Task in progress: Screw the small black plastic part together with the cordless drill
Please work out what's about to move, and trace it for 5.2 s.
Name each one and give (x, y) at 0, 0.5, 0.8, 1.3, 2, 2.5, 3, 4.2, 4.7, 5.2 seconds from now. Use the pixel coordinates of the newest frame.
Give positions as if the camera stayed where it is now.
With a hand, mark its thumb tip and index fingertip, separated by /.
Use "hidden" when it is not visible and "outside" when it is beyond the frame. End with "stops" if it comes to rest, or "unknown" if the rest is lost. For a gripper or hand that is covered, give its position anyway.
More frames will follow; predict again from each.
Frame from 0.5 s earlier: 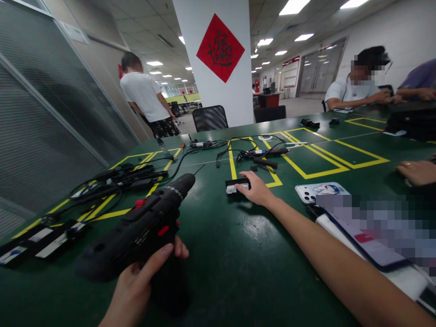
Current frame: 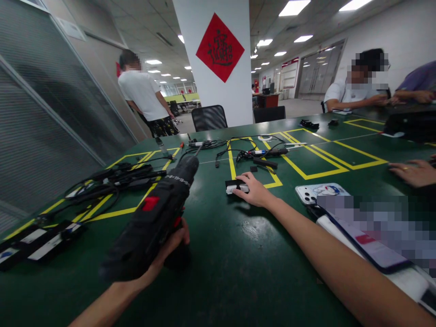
black and red cordless drill: hidden hidden (171, 225) (179, 239) (175, 227) (172, 226) (181, 230) hidden (187, 235) (188, 234)

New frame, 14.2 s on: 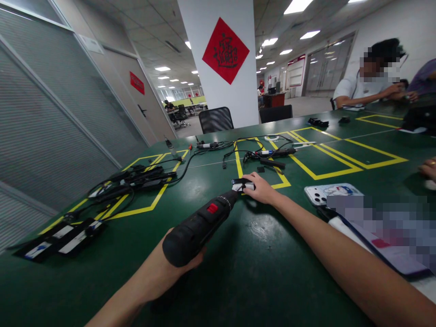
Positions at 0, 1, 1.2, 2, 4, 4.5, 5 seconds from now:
left hand: (200, 252)/(202, 245) (201, 252)/(199, 237) (201, 251)/(199, 236) unknown

